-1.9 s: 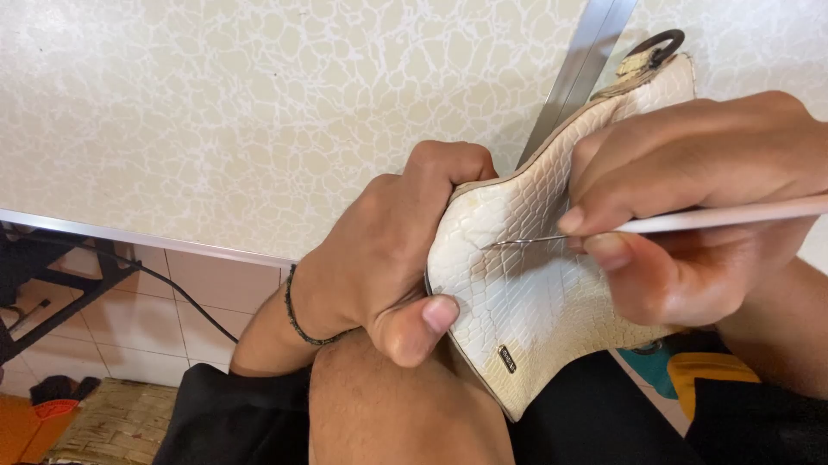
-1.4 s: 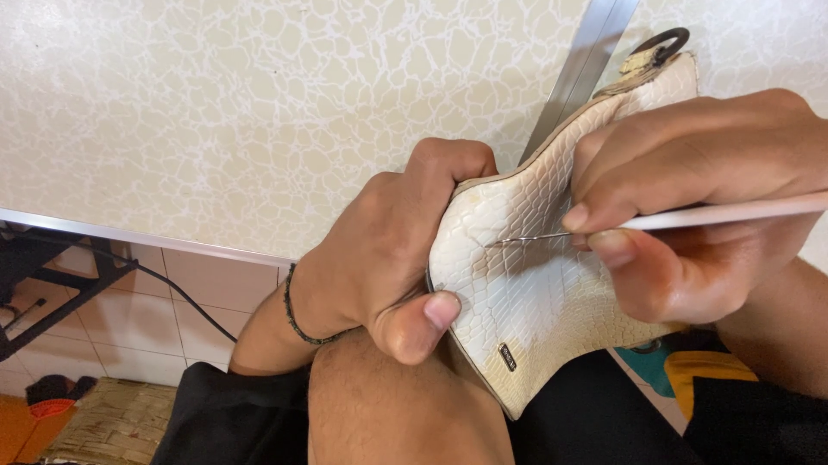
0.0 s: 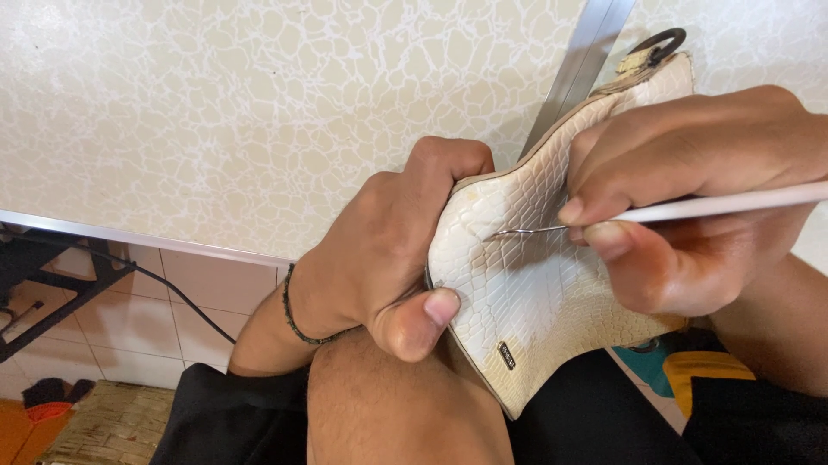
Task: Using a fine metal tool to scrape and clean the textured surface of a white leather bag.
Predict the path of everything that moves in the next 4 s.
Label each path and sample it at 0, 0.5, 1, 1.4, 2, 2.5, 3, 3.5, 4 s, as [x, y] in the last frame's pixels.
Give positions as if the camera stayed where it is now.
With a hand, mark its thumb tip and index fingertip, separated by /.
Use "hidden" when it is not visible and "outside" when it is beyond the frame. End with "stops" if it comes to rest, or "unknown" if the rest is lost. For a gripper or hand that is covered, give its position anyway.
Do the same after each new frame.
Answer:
white textured leather bag: [565, 252] [566, 256] [566, 254] [565, 254] [565, 253] [565, 253] [566, 253] [584, 237] [584, 237]
metal pick with white handle: [727, 205] [730, 202] [732, 203] [730, 203] [724, 203] [726, 202] [727, 200] [754, 175] [741, 187]
left hand: [455, 301]/[489, 178] [456, 301]/[489, 181] [453, 299]/[489, 182] [454, 301]/[489, 182] [454, 301]/[490, 177] [453, 299]/[491, 177] [453, 296]/[490, 181] [460, 258]/[474, 164] [456, 261]/[476, 161]
right hand: [587, 205]/[565, 209] [586, 204]/[569, 207] [585, 207]/[567, 208] [585, 203]/[565, 209] [583, 206]/[566, 207] [580, 205]/[565, 208] [586, 205]/[565, 209] [614, 187]/[604, 192] [598, 189]/[583, 187]

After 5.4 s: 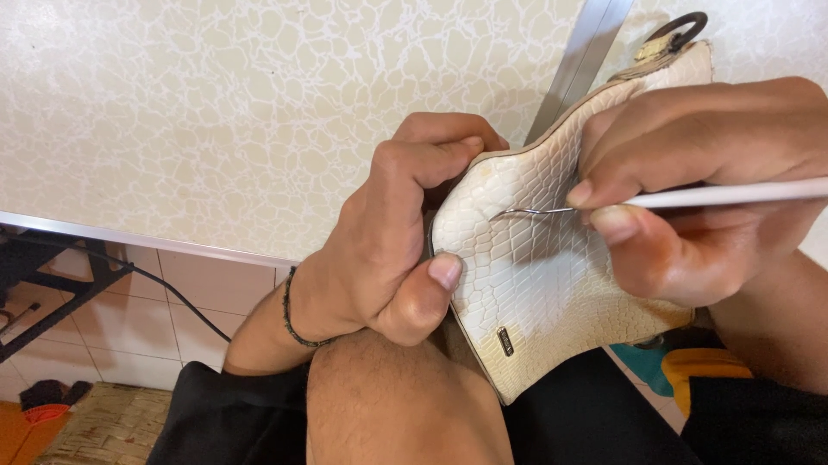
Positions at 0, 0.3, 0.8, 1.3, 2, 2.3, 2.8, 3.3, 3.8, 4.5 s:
white textured leather bag: [574, 234] [575, 234] [576, 234] [575, 234] [573, 235] [571, 236] [571, 235] [571, 235] [572, 237] [583, 271]
metal pick with white handle: [735, 194] [736, 195] [739, 194] [738, 195] [735, 200] [734, 202] [736, 205] [731, 201] [736, 201] [765, 209]
right hand: [595, 188]/[579, 193] [592, 185]/[576, 196] [601, 187]/[579, 193] [593, 190]/[573, 190] [593, 193]/[574, 195] [593, 185]/[574, 202] [595, 203]/[574, 201] [591, 196]/[573, 197] [600, 197]/[574, 198] [582, 208]/[566, 212]

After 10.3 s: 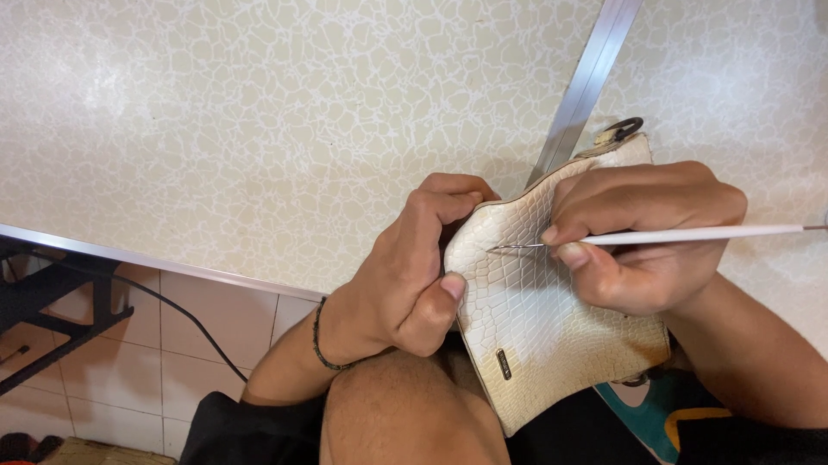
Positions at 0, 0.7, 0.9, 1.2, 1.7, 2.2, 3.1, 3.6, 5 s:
metal pick with white handle: [677, 235] [676, 234] [676, 233] [676, 233] [677, 233] [676, 234] [677, 231] [679, 229] [659, 241]
right hand: [558, 236]/[550, 237] [558, 234]/[551, 236] [556, 234]/[548, 236] [557, 235]/[549, 237] [557, 235]/[551, 239] [557, 235]/[549, 237] [555, 234]/[552, 239] [563, 234]/[553, 239] [538, 244]/[534, 238]

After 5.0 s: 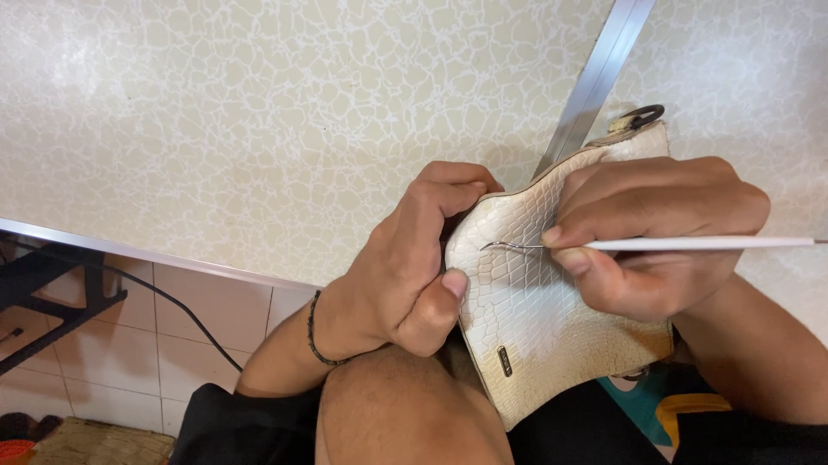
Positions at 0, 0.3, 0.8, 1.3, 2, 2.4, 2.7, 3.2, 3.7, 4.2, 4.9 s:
white textured leather bag: [563, 275] [560, 270] [575, 252] [574, 224] [572, 228] stops
metal pick with white handle: [683, 243] [686, 239] [732, 295] [671, 265] [651, 302] [623, 351] stops
left hand: [458, 270]/[482, 201] [458, 267]/[480, 199] [502, 260]/[486, 207] [478, 276]/[493, 167] [492, 290]/[499, 172] [491, 298]/[504, 183] stops
right hand: [549, 242]/[545, 236] [563, 246]/[551, 242] [625, 268]/[617, 261] [567, 266]/[565, 228] [556, 276]/[544, 263] [540, 302]/[542, 299] [551, 292]/[538, 296] stops

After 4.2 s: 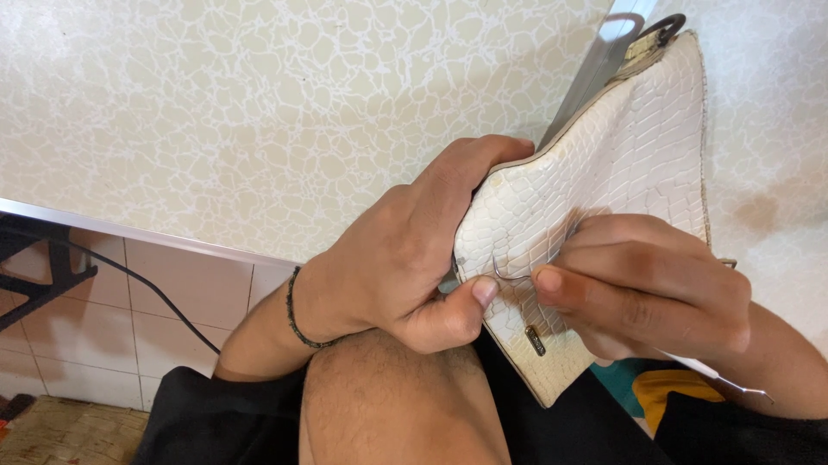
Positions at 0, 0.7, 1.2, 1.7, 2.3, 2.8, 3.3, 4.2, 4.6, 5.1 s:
metal pick with white handle: [639, 341] [640, 340] [641, 341] [673, 327] [660, 313] [671, 306] [711, 271] [706, 277] [703, 276] [696, 274]
right hand: [559, 276]/[543, 276] [557, 276]/[544, 274] [557, 273]/[544, 277] [551, 289]/[552, 269] [559, 283]/[559, 249] [560, 271]/[553, 244] [587, 255]/[569, 222] [585, 264]/[561, 228] [579, 259]/[558, 228] [578, 258]/[561, 224]

